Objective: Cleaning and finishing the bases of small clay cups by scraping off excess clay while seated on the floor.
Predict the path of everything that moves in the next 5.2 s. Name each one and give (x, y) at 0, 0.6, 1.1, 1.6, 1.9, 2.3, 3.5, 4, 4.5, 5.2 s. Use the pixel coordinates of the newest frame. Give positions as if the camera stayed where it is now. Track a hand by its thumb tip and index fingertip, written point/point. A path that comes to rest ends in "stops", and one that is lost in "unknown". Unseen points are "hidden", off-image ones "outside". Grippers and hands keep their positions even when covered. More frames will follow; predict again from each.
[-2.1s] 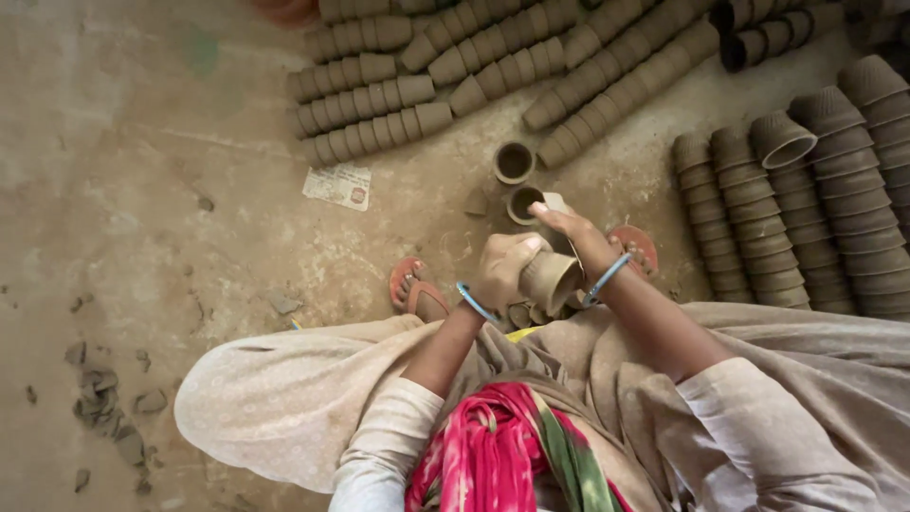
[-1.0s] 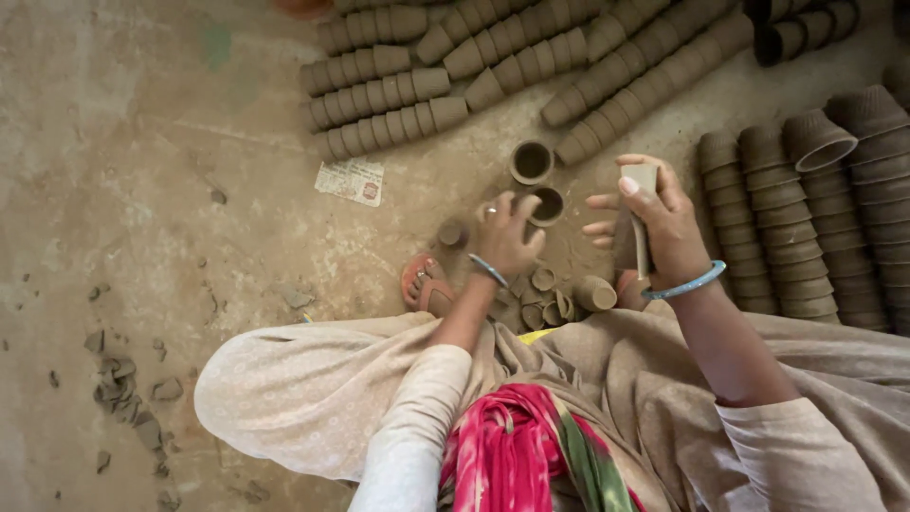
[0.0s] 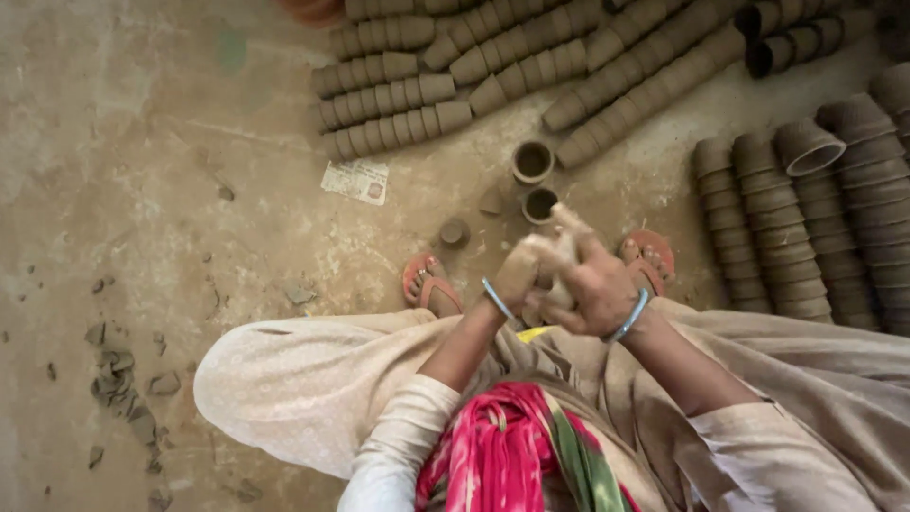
piece of sandpaper: (564, 266) (564, 259) (582, 258) (558, 260) (559, 247) (570, 254) (601, 234) (602, 233) (604, 219) (567, 255)
small clay cup: (547, 270) (549, 270) (540, 263) (538, 262) (540, 260) (547, 264) (449, 232) stops
small clay cup: (539, 206) (539, 206) (539, 206) (539, 206) (539, 206) (539, 206) (539, 206) (534, 208) (542, 234) (542, 263)
left hand: (565, 274)/(578, 249) (562, 260)/(566, 254) (523, 238)/(537, 242) (546, 249)/(540, 238) (528, 222)/(531, 237) (547, 251)/(546, 250) (466, 241)/(456, 217) (536, 232)/(535, 220) (521, 226)/(536, 202) (540, 228)/(545, 238)
right hand: (532, 301)/(531, 239) (532, 269)/(548, 207) (572, 213)/(576, 197) (534, 271)/(542, 215) (542, 245)/(557, 195) (545, 237)/(549, 204) (577, 213)/(591, 187) (578, 213)/(596, 181) (575, 210)/(597, 154) (546, 235)/(554, 198)

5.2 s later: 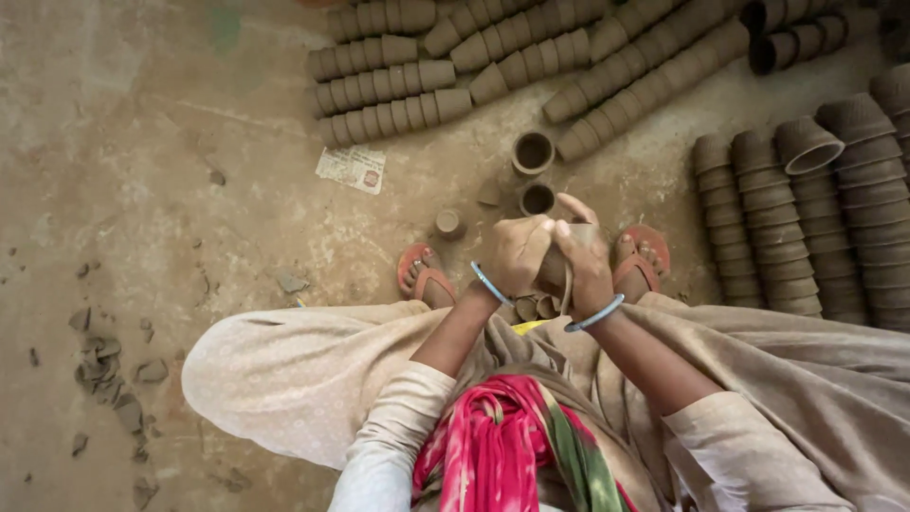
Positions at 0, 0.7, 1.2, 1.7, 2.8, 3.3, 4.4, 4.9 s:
piece of sandpaper: (576, 253) (579, 249) (594, 245) (599, 252) (615, 232) (607, 224) hidden hidden
small clay cup: (553, 260) (560, 256) (572, 272) (512, 209) (453, 228) stops
small clay cup: (536, 199) (536, 199) (536, 199) (536, 199) (534, 200) (522, 237) (498, 215) (487, 195)
small clay cup: hidden hidden hidden hidden hidden hidden (533, 221) (551, 230)
left hand: (548, 225)/(553, 235) (550, 225)/(548, 236) (562, 241)/(569, 249) (504, 197)/(502, 185) (541, 223)/(537, 216) (523, 256)/(515, 247) (488, 207)/(487, 213) (517, 242)/(473, 160)
right hand: (556, 233)/(564, 195) (565, 228)/(564, 200) (575, 206)/(573, 187) (590, 201)/(590, 196) (598, 206)/(611, 179) (590, 197)/(604, 171) (545, 244)/(545, 212) (574, 262)/(572, 242)

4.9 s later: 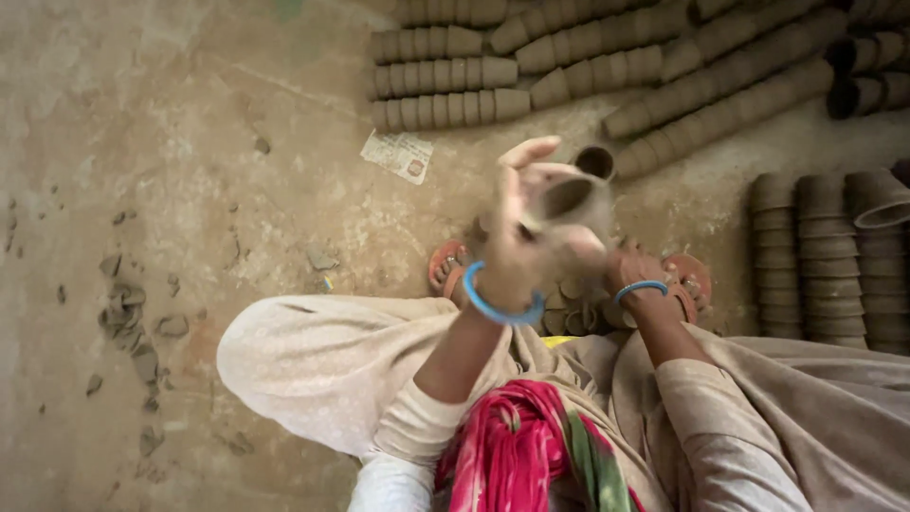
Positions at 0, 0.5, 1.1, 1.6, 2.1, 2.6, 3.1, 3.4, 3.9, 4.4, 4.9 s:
piece of sandpaper: hidden hidden hidden hidden hidden (607, 294) (614, 282) (617, 276) (622, 266) (657, 278) (675, 273)
small clay cup: (564, 199) (640, 424) (634, 423) (604, 458) (589, 259) (590, 296) (628, 295) (619, 288) (647, 323) (559, 220) (511, 236)
small clay cup: (594, 237) (602, 245) (610, 238) (621, 248) stops
left hand: (585, 251)/(547, 159) (662, 474)/(625, 234) (598, 342)/(592, 214) (622, 349)/(630, 236) (596, 205)/(616, 219) (598, 245)/(601, 258) (600, 274)/(601, 282) (585, 252)/(584, 264) (599, 279)/(599, 279) (527, 202)/(521, 194) (519, 233)/(514, 210)
right hand: (608, 272)/(609, 251) (610, 256)/(614, 236) (620, 250)/(630, 224) (632, 234)/(657, 204) (592, 304)/(626, 214) (597, 272)/(615, 222) (575, 292)/(596, 241) (596, 278)/(613, 226) (613, 224)/(611, 206) (654, 231)/(653, 216) (671, 234)/(678, 208)

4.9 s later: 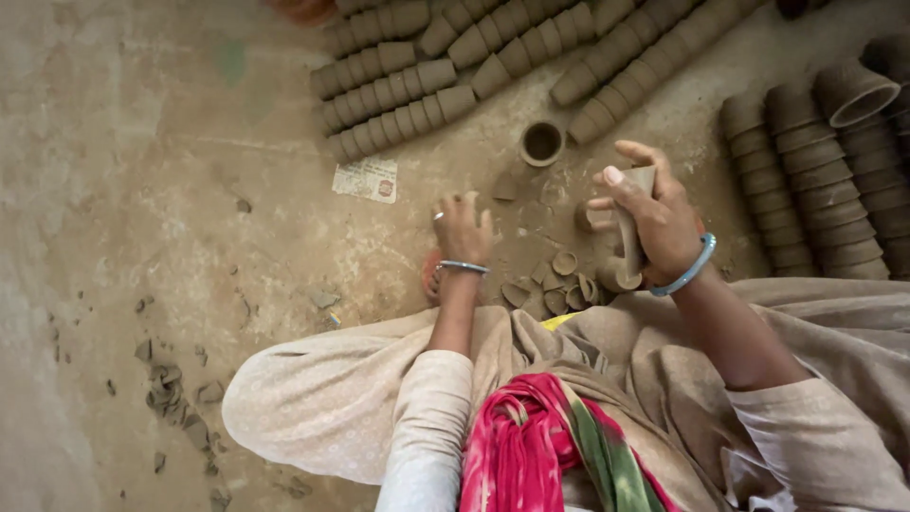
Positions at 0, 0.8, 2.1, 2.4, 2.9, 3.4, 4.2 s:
piece of sandpaper: (630, 213) (637, 215) (579, 241) (561, 251) (543, 254) (578, 233) (595, 233)
small clay cup: (587, 218) (575, 213) (553, 247) (545, 261) (533, 263) (549, 259) (579, 273)
left hand: (491, 216)/(480, 195) (561, 198)/(574, 203) (541, 220)/(547, 217) (563, 247)/(564, 241) (557, 239)/(564, 235) (533, 227)/(556, 227) (566, 237)/(574, 240)
right hand: (612, 177)/(618, 149) (606, 211)/(636, 147) (557, 213)/(550, 184) (528, 277)/(514, 242) (512, 280)/(513, 220) (567, 178)/(564, 171) (587, 185)/(561, 180)

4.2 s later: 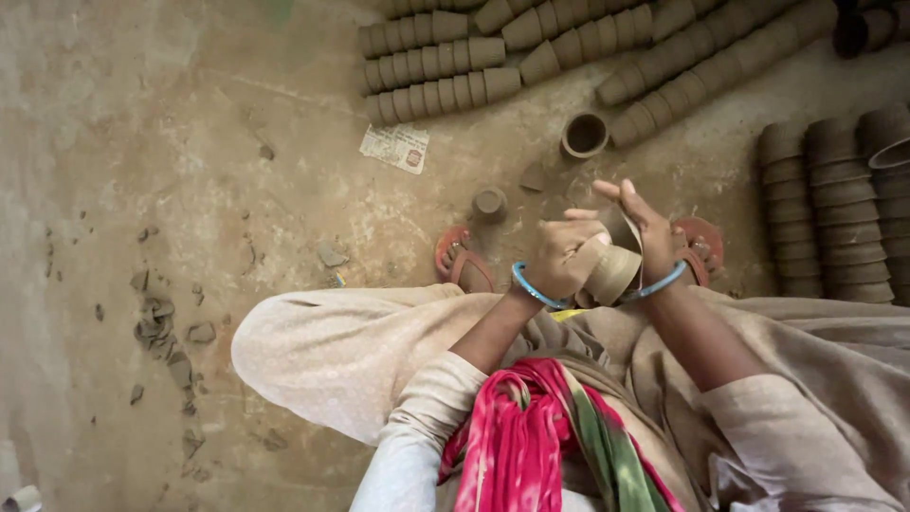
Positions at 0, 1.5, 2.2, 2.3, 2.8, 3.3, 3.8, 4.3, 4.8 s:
piece of sandpaper: (626, 239) (657, 238) (617, 247) (611, 248) (595, 242) (615, 246) (608, 251) (608, 238) (608, 224)
small clay cup: (609, 273) (497, 203) stops
small clay cup: (584, 135) (559, 156) (570, 270) (583, 264) (577, 256) (593, 258) (587, 275) (565, 262) (580, 274)
left hand: (599, 237)/(606, 241) (578, 178)/(548, 139) (580, 227)/(604, 232) (587, 237)/(605, 235) (586, 233)/(585, 237) (583, 221)/(595, 221) (581, 239)/(581, 253) (571, 246)/(575, 229) (573, 242)/(579, 247)
right hand: (628, 190)/(600, 181) (671, 180)/(668, 161) (548, 302)/(560, 225) (550, 297)/(565, 232) (564, 258)/(589, 194) (591, 239)/(602, 192) (604, 190)/(599, 179) (561, 286)/(608, 187) (587, 208)/(605, 169)

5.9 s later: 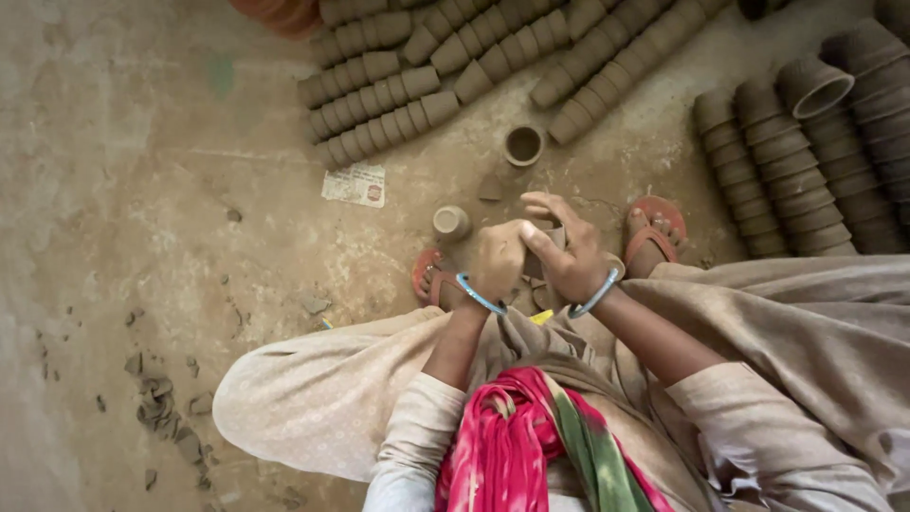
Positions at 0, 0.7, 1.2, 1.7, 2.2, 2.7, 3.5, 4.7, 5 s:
piece of sandpaper: (556, 245) (576, 233) (567, 218) (573, 233) (604, 233) (602, 230) (613, 224) (583, 233) (555, 266)
small clay cup: (537, 256) (543, 268) (552, 279) (555, 278) (457, 213) (451, 223) (438, 226) stops
small clay cup: (523, 145) (523, 145) (523, 145) (523, 145) (523, 145) (523, 145) (523, 145) (526, 272) (543, 257)
left hand: (525, 234)/(531, 241) (525, 231)/(551, 238) (543, 253)/(549, 249) (538, 246)/(554, 249) (468, 209)/(446, 192) (461, 229)/(440, 204) (524, 189)/(489, 132) (496, 234)/(521, 210) (537, 229)/(538, 232)
right hand: (527, 234)/(528, 198) (558, 203)/(570, 159) (542, 198)/(570, 146) (546, 195)/(564, 156) (599, 178)/(613, 159) (591, 178)/(610, 147) (609, 168)/(621, 139) (505, 296)/(495, 222) (540, 232)/(538, 202)

